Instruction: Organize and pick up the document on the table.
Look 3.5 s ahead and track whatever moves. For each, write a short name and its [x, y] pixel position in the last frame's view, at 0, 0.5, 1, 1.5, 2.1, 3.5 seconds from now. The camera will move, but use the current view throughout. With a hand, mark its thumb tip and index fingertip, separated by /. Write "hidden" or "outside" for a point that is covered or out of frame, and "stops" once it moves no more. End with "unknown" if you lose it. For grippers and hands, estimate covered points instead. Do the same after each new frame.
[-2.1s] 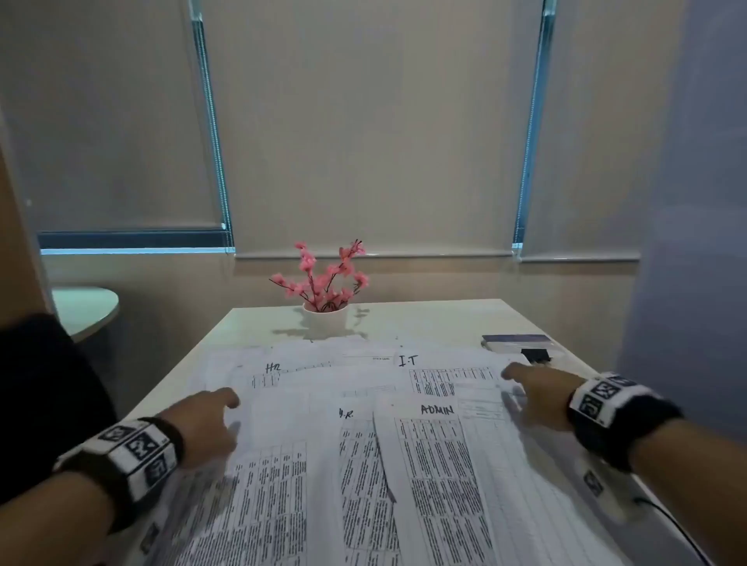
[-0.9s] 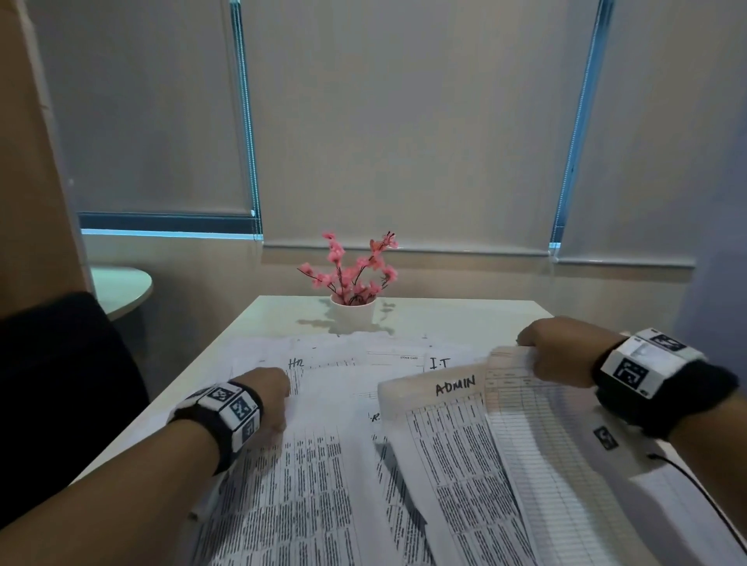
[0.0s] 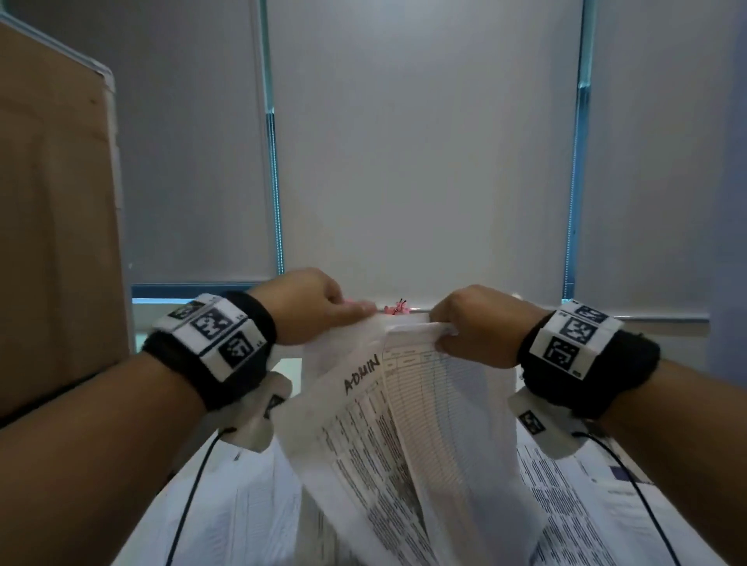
stack of printed documents: [414, 443] [435, 415] [423, 417] [399, 393] [383, 410] [392, 411]
left hand: [385, 302]/[341, 327] [354, 417]/[358, 403] [372, 387]/[354, 370] [333, 380]/[334, 372] [346, 407]/[344, 391] [342, 426]/[354, 418]
right hand: [441, 339]/[441, 344] [478, 312]/[473, 284] [457, 334]/[459, 323] [475, 297]/[518, 272] [427, 380]/[419, 372] [440, 416]/[432, 400]

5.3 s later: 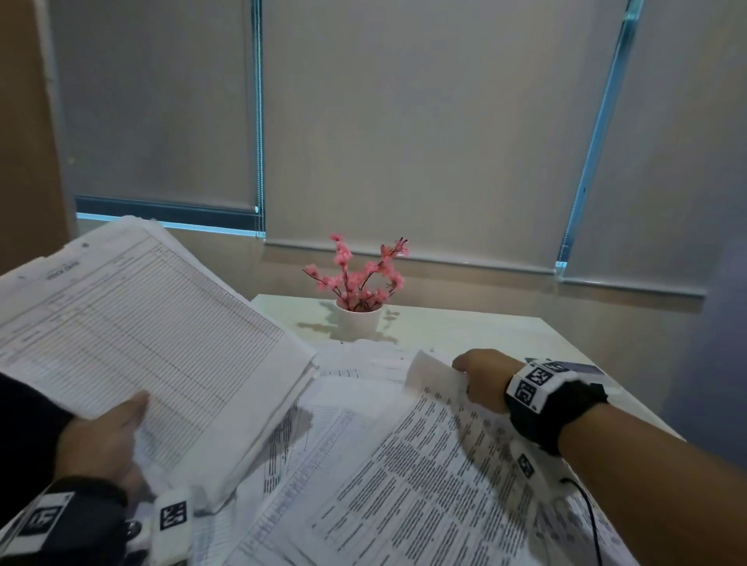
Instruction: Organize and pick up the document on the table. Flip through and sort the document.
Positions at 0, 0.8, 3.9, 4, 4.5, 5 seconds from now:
stack of printed documents: [152, 350] [228, 328] [185, 366] [186, 364] [171, 361] [164, 361]
printed sheets marked H.R.: [420, 484] [409, 447] hidden hidden hidden hidden
table forms marked IT: hidden hidden [501, 486] [508, 481] [533, 430] [413, 485]
left hand: [144, 392]/[142, 390] [203, 358]/[201, 366] [144, 404]/[154, 408] [149, 400]/[161, 401] [154, 398]/[160, 397] [148, 397]/[156, 404]
right hand: [476, 382]/[466, 389] [417, 337]/[404, 339] [482, 433]/[482, 395] [483, 417]/[483, 387] [503, 303]/[498, 310] [380, 412]/[388, 399]

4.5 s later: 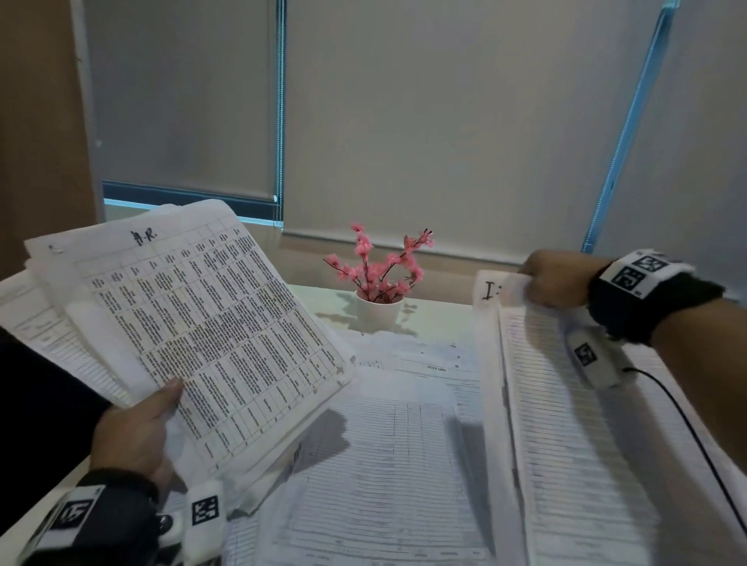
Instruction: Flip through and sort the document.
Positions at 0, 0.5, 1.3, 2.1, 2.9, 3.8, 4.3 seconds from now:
stack of printed documents: [198, 344] [193, 343] [256, 299] [508, 332] [441, 329] [418, 302] [411, 386]
table forms marked IT: [566, 426] [437, 477] [516, 402] hidden hidden hidden hidden
left hand: [182, 380]/[188, 380] [178, 379]/[185, 385] [204, 321]/[209, 334] [416, 270]/[423, 302] [370, 304]/[394, 285] [317, 326]/[322, 314] [310, 374]/[313, 355]
right hand: [536, 296]/[531, 304] [403, 403]/[410, 390] [503, 319]/[502, 313] [543, 195]/[539, 185] [504, 284]/[512, 267] [551, 308]/[554, 294] [528, 357]/[521, 324]

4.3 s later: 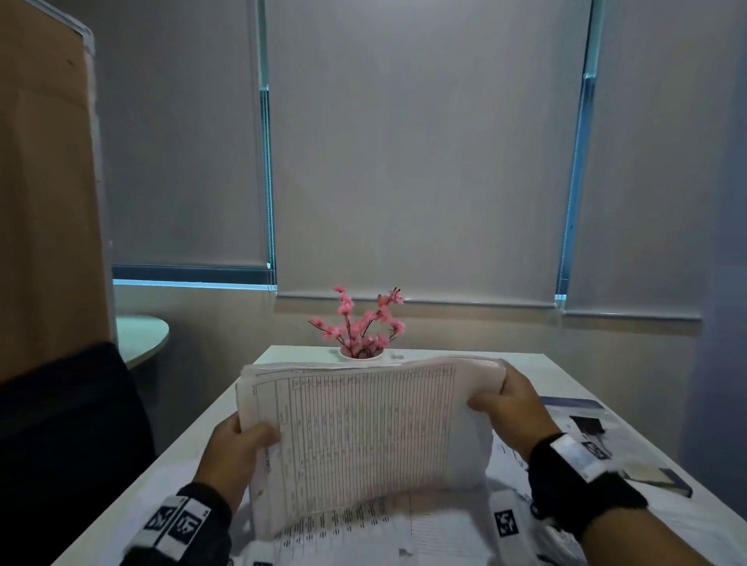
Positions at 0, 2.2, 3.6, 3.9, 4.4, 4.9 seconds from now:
stack of printed documents: [368, 438] [482, 459] [477, 474] [472, 476] [491, 438] [420, 389]
printed sheets marked HR: hidden [309, 492] [293, 559] [286, 563] [298, 533] [355, 452]
left hand: [277, 435]/[284, 416] [296, 404]/[293, 405] [289, 486]/[294, 446] [290, 484]/[274, 449] [278, 443]/[275, 440] [345, 344]/[342, 326]
right hand: [470, 403]/[464, 372] [511, 464]/[499, 448] [511, 473]/[502, 462] [512, 476]/[500, 462] [525, 437]/[515, 426] [451, 414]/[440, 408]

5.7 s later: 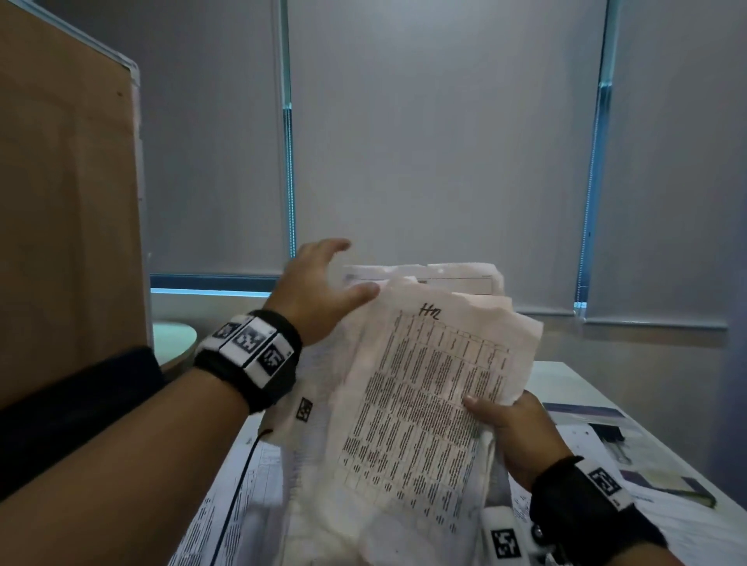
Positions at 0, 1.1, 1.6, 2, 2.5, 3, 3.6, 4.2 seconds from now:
stack of printed documents: [414, 408] [428, 389] [412, 380] [397, 440] [398, 443] [379, 457] [386, 345] [371, 405]
left hand: [376, 285]/[352, 244] [370, 404]/[353, 392] [323, 388]/[326, 381] [313, 429]/[320, 410] [319, 432]/[321, 412] [314, 453]/[325, 432] [336, 370]/[343, 361] [329, 402]/[333, 392]
right hand: [467, 401]/[461, 379] [469, 378]/[465, 370] [517, 396]/[517, 382] [497, 418]/[503, 400] [502, 397]/[504, 375] [419, 415]/[411, 399] [431, 373]/[423, 358] [416, 426]/[408, 408]

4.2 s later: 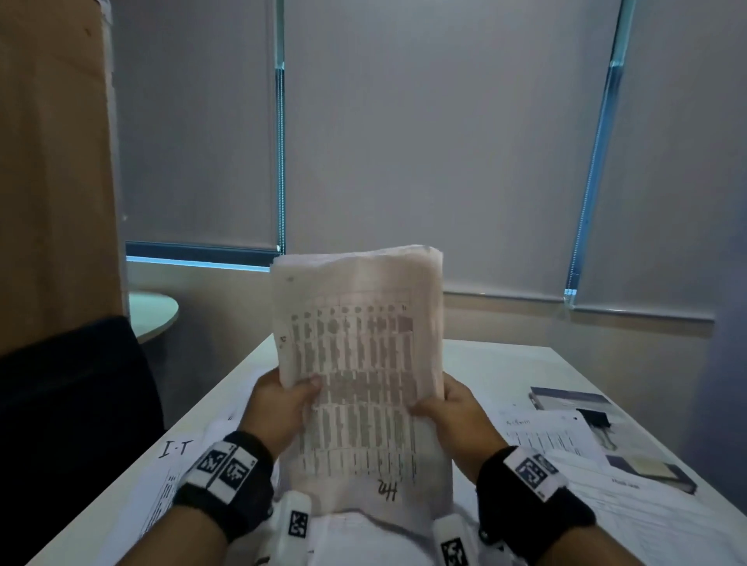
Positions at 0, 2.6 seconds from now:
stack of printed documents: [362, 385] [216, 421]
left hand: [317, 380]/[322, 370] [189, 437]/[195, 433]
right hand: [410, 407]/[401, 389] [405, 424]/[407, 386]

